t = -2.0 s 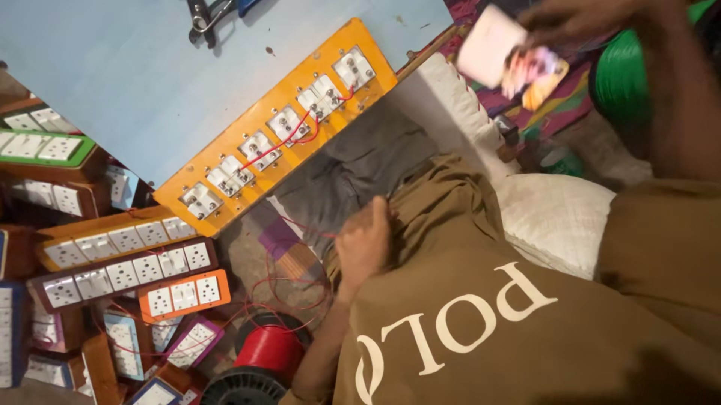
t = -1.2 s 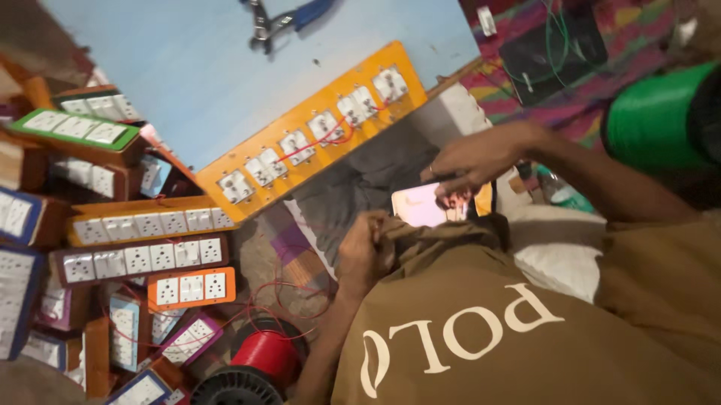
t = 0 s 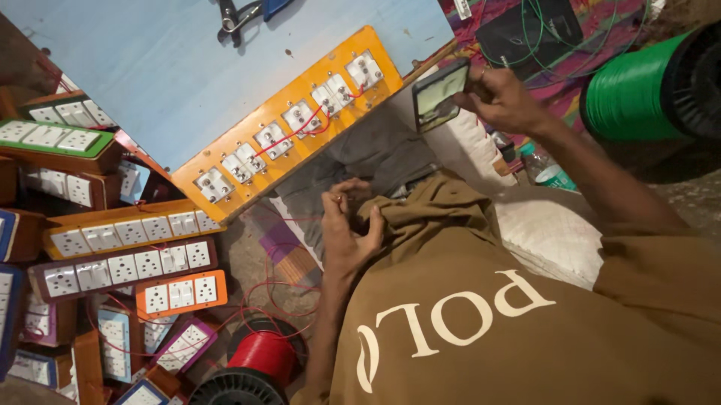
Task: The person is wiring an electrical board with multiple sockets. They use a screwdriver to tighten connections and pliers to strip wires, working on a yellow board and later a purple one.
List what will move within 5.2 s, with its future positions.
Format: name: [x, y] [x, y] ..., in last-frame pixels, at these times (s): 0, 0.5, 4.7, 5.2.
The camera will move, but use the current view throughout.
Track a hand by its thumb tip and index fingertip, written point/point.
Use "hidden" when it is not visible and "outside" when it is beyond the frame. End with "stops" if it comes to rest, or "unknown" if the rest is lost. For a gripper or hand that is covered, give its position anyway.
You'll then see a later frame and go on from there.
smartphone: [442, 96] [425, 98] hidden hidden
thin red wire: [293, 219] [292, 227] [282, 229] [284, 259]
left hand: [376, 208]/[353, 195] [368, 197]/[353, 194] stops
right hand: [455, 99]/[457, 95] [436, 100]/[429, 87] unknown

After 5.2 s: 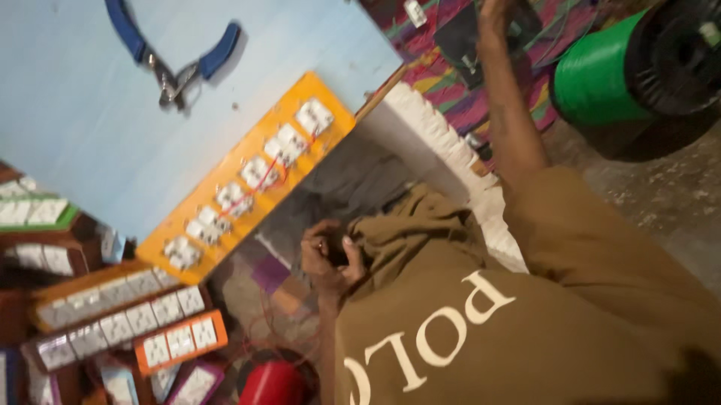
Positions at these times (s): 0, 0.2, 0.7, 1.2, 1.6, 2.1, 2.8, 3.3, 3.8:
thin red wire: [270, 304] [257, 319] [208, 372] [198, 365] [189, 373] [194, 363] [197, 355] [196, 354] [203, 352]
left hand: [345, 232]/[328, 235] [314, 228]/[291, 242] [259, 205]/[232, 239] [241, 216]/[214, 232] [242, 220]/[217, 242] [246, 214]/[223, 236] [229, 256]/[220, 258] [243, 247]/[219, 236] [230, 233]/[216, 233]

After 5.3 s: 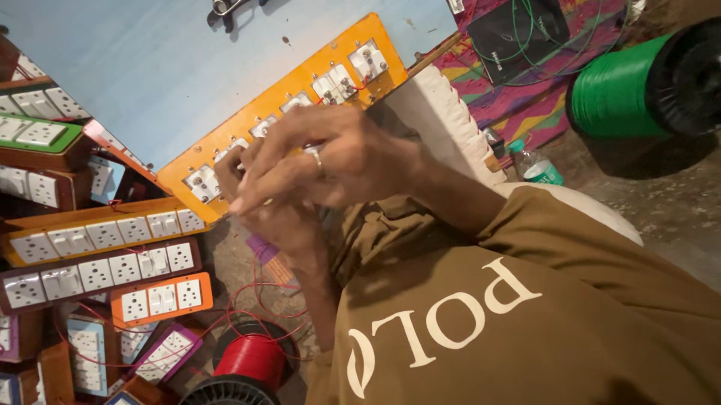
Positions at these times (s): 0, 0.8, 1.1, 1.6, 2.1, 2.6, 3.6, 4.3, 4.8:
blue-handled wire stripper pliers: [229, 10] [229, 10] [229, 10] [229, 10] [229, 10] outside [301, 188] [327, 167] [309, 133]
yellow-handled screwdriver: hidden [258, 184] [284, 47] [230, 109] stops
thin red wire: [257, 283] [247, 283] [240, 288] hidden hidden hidden [189, 331] [198, 313] [197, 323]
left hand: [293, 156]/[268, 145] [287, 157]/[271, 149] [286, 150]/[271, 143] [278, 157]/[261, 153] [272, 157]/[251, 164] [272, 150]/[261, 153] [251, 192]/[227, 187] [283, 193]/[254, 234] [243, 154]/[232, 154]
right hand: [269, 185]/[240, 210] [267, 198]/[252, 166] [289, 74]/[311, 41] [226, 71]/[198, 38] [217, 56]/outside outside [288, 213]/[283, 199] [316, 209]/[303, 177] [303, 162]/[269, 93]

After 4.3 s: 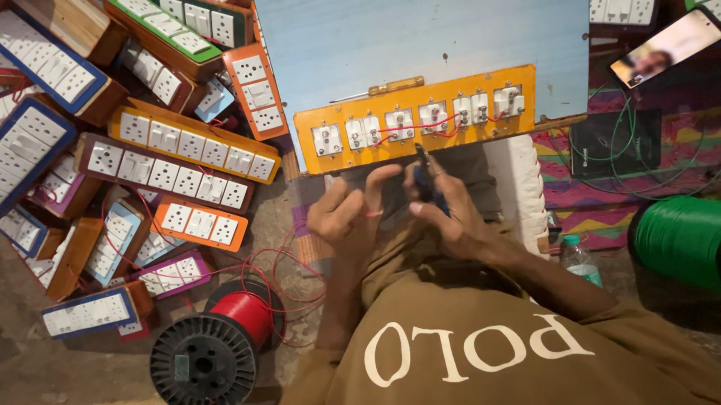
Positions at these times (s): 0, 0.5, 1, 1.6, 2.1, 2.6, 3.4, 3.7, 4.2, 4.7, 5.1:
blue-handled wire stripper pliers: [427, 180] [429, 146] [439, 136] [522, 105] outside stops
yellow-handled screwdriver: [381, 90] [381, 90] [381, 90] [381, 90] [372, 88] hidden hidden hidden [401, 145] [410, 154] [415, 159]
thin red wire: [287, 247] [276, 255] [286, 250] [289, 252] [278, 259] [317, 257] hidden hidden [347, 244] [318, 247] [294, 248]
left hand: [401, 183]/[362, 205] [380, 137]/[376, 133] [388, 135]/[384, 126] [414, 124]/[387, 129] [375, 137]/[347, 155] [381, 142]/[364, 147] [388, 148]/[366, 134] [386, 154]/[358, 137] [393, 152]/[375, 139] [383, 145]/[372, 135] [384, 140]/[378, 142]
right hand: [411, 210]/[411, 179] [424, 167]/[440, 100] [445, 167]/[439, 98] [465, 138]/[478, 80] [395, 84]/[397, 76] [395, 129]/[394, 102] [392, 174]/[390, 158] [401, 158]/[396, 153] [403, 158]/[396, 158] [416, 143]/[411, 121] [403, 150]/[410, 135]

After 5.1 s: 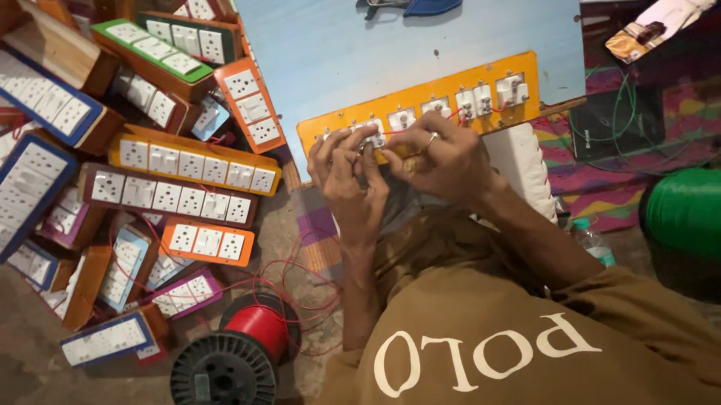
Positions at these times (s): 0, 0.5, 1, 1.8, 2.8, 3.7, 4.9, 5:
yellow-handled screwdriver: [402, 160] [401, 163] hidden hidden hidden [390, 138] [366, 151] [366, 151]
thin red wire: [287, 259] [296, 252] [336, 257] [341, 251] [330, 256] [305, 250] [288, 248] [289, 248]
left hand: [369, 143]/[363, 146] [368, 145]/[363, 148] [377, 144]/[359, 158] [378, 167]/[353, 143] [376, 151]/[345, 156] [376, 143]/[342, 167] [366, 164]/[360, 139] [366, 161]/[360, 140]
right hand: [390, 152]/[394, 136] [398, 163]/[388, 140] [377, 149]/[383, 101] [378, 166]/[374, 153] [384, 170]/[378, 146] [376, 152]/[395, 119] [372, 153]/[365, 159] [371, 157]/[367, 160]

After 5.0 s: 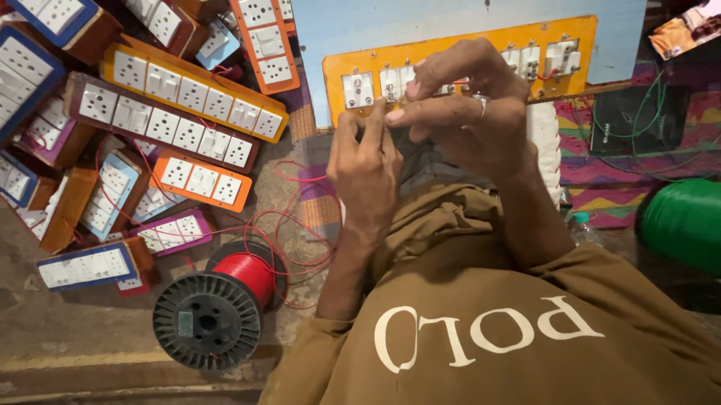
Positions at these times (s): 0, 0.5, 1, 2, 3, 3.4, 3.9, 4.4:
blue-handled wire stripper pliers: outside outside outside outside [381, 108] [360, 158] [387, 164] [412, 164]
yellow-handled screwdriver: [395, 106] hidden hidden [410, 127] [395, 40] stops
thin red wire: [290, 205] [290, 211] [297, 214] [294, 229] [272, 238] [268, 234] [265, 238] [275, 233]
left hand: [383, 123]/[381, 98] [384, 108]/[377, 97] [393, 116]/[357, 100] [398, 120]/[369, 99] [323, 125]/[319, 96] [330, 127]/[301, 104] [349, 148]/[323, 126] [345, 129]/[313, 148]
right hand: [397, 115]/[397, 116] [405, 103]/[394, 87] [399, 130]/[384, 98] [409, 137]/[402, 115] unknown

